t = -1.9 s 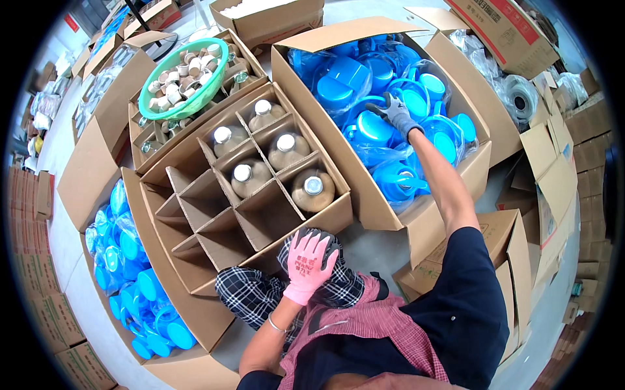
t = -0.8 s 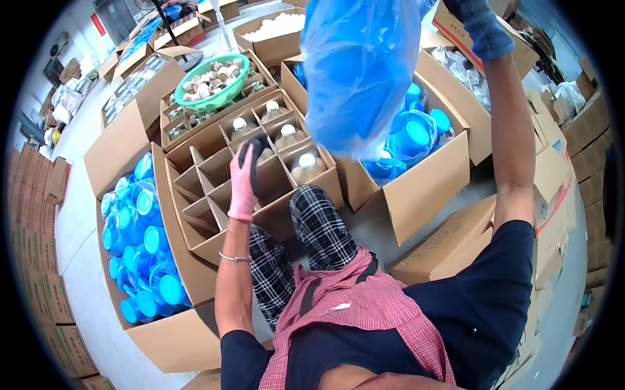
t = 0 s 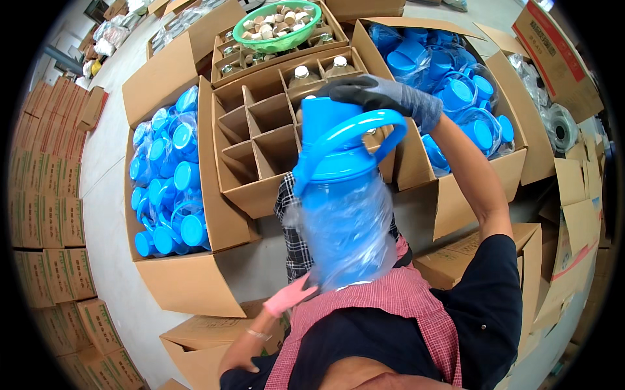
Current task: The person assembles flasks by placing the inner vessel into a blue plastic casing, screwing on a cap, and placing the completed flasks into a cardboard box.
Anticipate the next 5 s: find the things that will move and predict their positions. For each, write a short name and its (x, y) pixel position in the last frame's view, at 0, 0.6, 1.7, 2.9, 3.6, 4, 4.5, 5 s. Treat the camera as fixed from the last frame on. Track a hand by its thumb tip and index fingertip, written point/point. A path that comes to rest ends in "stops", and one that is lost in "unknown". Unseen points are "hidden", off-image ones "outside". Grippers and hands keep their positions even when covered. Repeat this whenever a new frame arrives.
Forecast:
blue plastic flask casing with handle: (344, 219) (330, 219) (326, 229) (302, 193) stops
blue plastic cup lid: (330, 119) (392, 76) (441, 141) stops
blue screw-on flask shoulder cap: (335, 161) (312, 155) (306, 154) (279, 114) (248, 137) (229, 134) (205, 73) (262, 61)
silver glass inner vessel: (313, 110) (313, 110) (313, 110) hidden (311, 109) (276, 56) (266, 77) (276, 75)
clear plastic bag: (344, 239) (322, 241) (314, 250) (297, 233) stops
left hand: (312, 283)/(306, 260) (293, 127)/(287, 102) (251, 140)/(266, 138) (285, 153)/(259, 91) (249, 152)/(234, 146) (209, 147)/(207, 151) (176, 99)/(172, 90) (274, 73)/(226, 41)
right hand: (354, 119)/(329, 97) (404, 85)/(411, 69) (312, 134)/(308, 107) (298, 143)/(273, 83) (312, 112)/(307, 88) (277, 31)/(275, 8) (266, 60)/(269, 26) (287, 69)/(291, 43)

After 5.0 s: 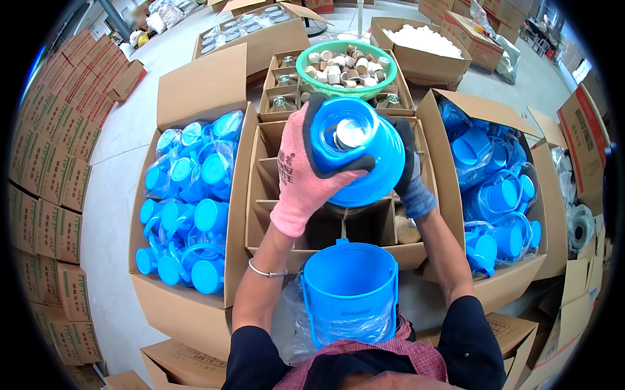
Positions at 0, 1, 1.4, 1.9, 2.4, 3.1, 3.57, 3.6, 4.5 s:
blue plastic flask casing with handle: (350, 291) (350, 291) (350, 291) (350, 291) (344, 315) (348, 330) (349, 334) (350, 333) (356, 330)
blue screw-on flask shoulder cap: (356, 151) (234, 114) (230, 118) (307, 124) (340, 234) (349, 263) (350, 263) (354, 263) (355, 263)
silver glass inner vessel: (353, 156) (316, 146) (314, 155) (329, 220) (341, 273) (345, 228) hidden hidden hidden
clear plastic bag: (332, 327) (332, 327) (332, 327) (332, 327) (332, 327) (335, 347) (334, 351) (335, 350) (340, 346)
left hand: (367, 173)/(314, 100) (224, 136)/(202, 112) (204, 130)/(184, 106) (254, 113)/(274, 96) (313, 209)/(320, 192) (346, 252)/(314, 221) (316, 238)/(331, 236) (323, 243)/(331, 238) (328, 251)/(337, 235)
right hand: (367, 151)/(379, 119) (384, 168)/(379, 147) (388, 175)/(376, 158) (373, 241)/(373, 213) (383, 261)/(382, 237) (357, 247)/(340, 218) (348, 251)/(342, 214) (356, 251)/(346, 215) (352, 240)/(336, 219)

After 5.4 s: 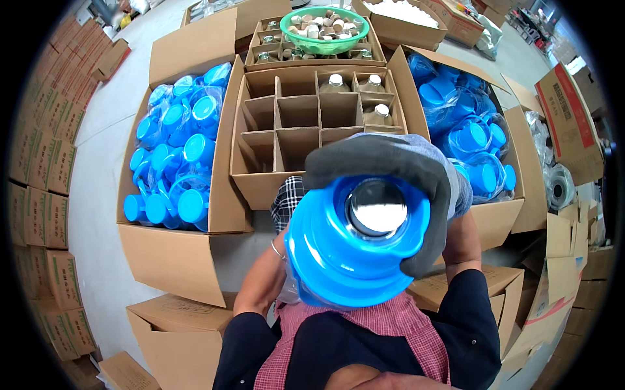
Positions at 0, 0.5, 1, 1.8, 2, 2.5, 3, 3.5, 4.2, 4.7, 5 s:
blue plastic flask casing with handle: (337, 283) (358, 239) (369, 243) (359, 250) (352, 248) (351, 279) (342, 260) (351, 250) (386, 193) (389, 197) (396, 198)
blue screw-on flask shoulder cap: (356, 234) (378, 170) (390, 174) (378, 184) (367, 183) (365, 191) (325, 173) (282, 158) (282, 178) (295, 190) (298, 190)
clear plastic bag: (291, 288) (322, 284) (332, 287) (331, 288) (306, 262) (328, 304) (326, 296) (357, 226) (364, 191) (383, 198) (391, 203)
left hand: (335, 199)/(342, 188) (338, 257)/(338, 239) (354, 254)/(354, 240) (328, 253)/(333, 245) (355, 285)/(351, 254) (373, 269)/(394, 255) (367, 241)/(382, 230) (363, 215)/(383, 191) (285, 157)/(287, 136) (306, 166)/(302, 147) (310, 158)/(309, 147)
right hand: (388, 246)/(332, 142) (377, 153)/(376, 122) (388, 159)/(378, 124) (376, 173)/(360, 134) (356, 167)/(346, 135) (362, 183)/(345, 151) (345, 180)/(336, 131) (350, 137)/(356, 91) (446, 227)/(450, 219) (444, 226)/(454, 195) (446, 232)/(454, 200)

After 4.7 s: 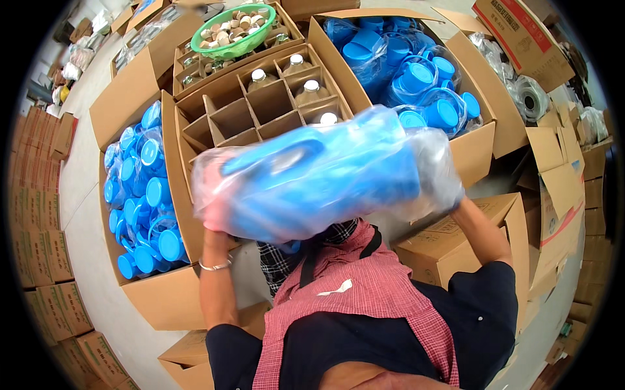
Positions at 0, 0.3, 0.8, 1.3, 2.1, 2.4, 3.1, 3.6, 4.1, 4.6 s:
blue plastic flask casing with handle: (327, 174) (334, 173) (331, 173) (343, 163) (359, 119) (381, 76) (416, 74) (385, 96) stops
blue screw-on flask shoulder cap: (239, 200) (240, 200) (244, 200) (254, 194) (290, 184) (363, 158) (422, 47) (384, 89) (384, 89) hidden
silver glass inner vessel: hidden hidden hidden hidden hidden hidden (431, 35) (386, 83) (386, 83) hidden
clear plastic bag: (327, 175) (336, 179) (353, 188) (362, 175) (371, 123) (375, 77) (399, 83) (376, 105) (376, 105) hidden
blue plastic flask casing with handle: (437, 116) (437, 116) (437, 116) (437, 116) (437, 116) (437, 116) (437, 116) (437, 116) (439, 111) (459, 112)
blue plastic cup lid: (442, 113) (442, 113) (442, 113) (442, 113) (442, 113) (442, 113) (442, 113) (442, 113) (454, 102) hidden
blue screw-on flask shoulder cap: hidden hidden hidden hidden hidden hidden hidden hidden (446, 109) (469, 47)
clear plastic bag: hidden hidden hidden hidden hidden hidden hidden hidden (432, 125) (503, 129)
left hand: (240, 174)/(231, 157) (239, 166)/(236, 155) (238, 164)/(236, 151) (252, 160)/(253, 154) (264, 148)/(264, 139) (335, 124)/(337, 112) (407, 100)/(423, 110) (333, 150)/(335, 139) (326, 147)/(329, 141) (292, 84)/(305, 68)
right hand: (400, 182)/(396, 147) (401, 190)/(393, 153) (409, 180)/(402, 150) (409, 169)/(402, 138) (433, 92)/(436, 66) (392, 162)/(413, 120) (420, 51)/(413, 21) (402, 88)/(392, 69) (455, 99)/(458, 88) unknown

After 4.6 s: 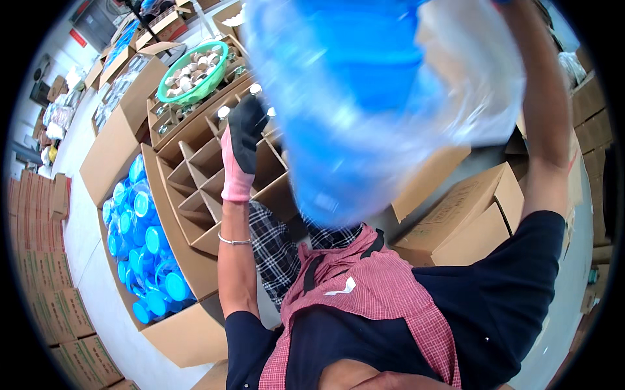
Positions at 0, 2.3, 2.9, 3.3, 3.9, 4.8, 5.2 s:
blue plastic flask casing with handle: (356, 117) (267, 236) (268, 243) (266, 245) (281, 232) stops
blue screw-on flask shoulder cap: (371, 39) (245, 176) (240, 181) (237, 183) (229, 154) (187, 125) (235, 80)
silver glass inner vessel: (297, 147) (297, 147) hidden hidden (301, 149) (233, 98) (243, 100)
clear plastic bag: (376, 127) (290, 268) stops
left hand: (241, 123)/(251, 103) (191, 176)/(196, 171) (180, 189)/(192, 178) (186, 185)/(190, 175) (232, 174)/(207, 153) (170, 133)/(153, 129) (236, 87)/(197, 64)
right hand: outside (259, 151)/(246, 130) (240, 157)/(227, 135) (229, 157)/(226, 145) (301, 158)/(293, 138) (231, 84)/(229, 49) (263, 58)/(260, 48)

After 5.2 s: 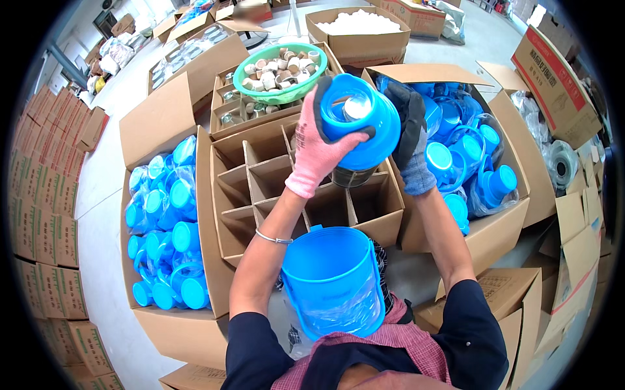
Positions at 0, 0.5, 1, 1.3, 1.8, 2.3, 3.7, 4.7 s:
blue plastic flask casing with handle: (332, 283) (332, 283) (332, 283) (332, 283) (332, 283) (332, 283) (333, 298) (341, 301)
blue screw-on flask shoulder cap: (359, 122) (359, 128) (332, 133) (247, 117) (197, 112) (262, 113) (311, 229) (318, 236)
silver glass inner vessel: (355, 146) (355, 138) (336, 151) (323, 132) (287, 155) (290, 203) hidden hidden
left hand: (363, 136)/(321, 81) (368, 149)/(332, 86) (336, 155)/(293, 96) (220, 131)/(211, 111) (186, 120)/(163, 94) (217, 102)/(232, 89) (295, 228)/(296, 201) (289, 248)/(289, 222)
right hand: (392, 106)/(392, 91) (386, 110)/(372, 104) (355, 136)/(343, 140) (382, 134)/(372, 123) (359, 157)/(343, 142) (336, 217)/(338, 204) (303, 214)/(304, 199) (314, 219)/(293, 209)

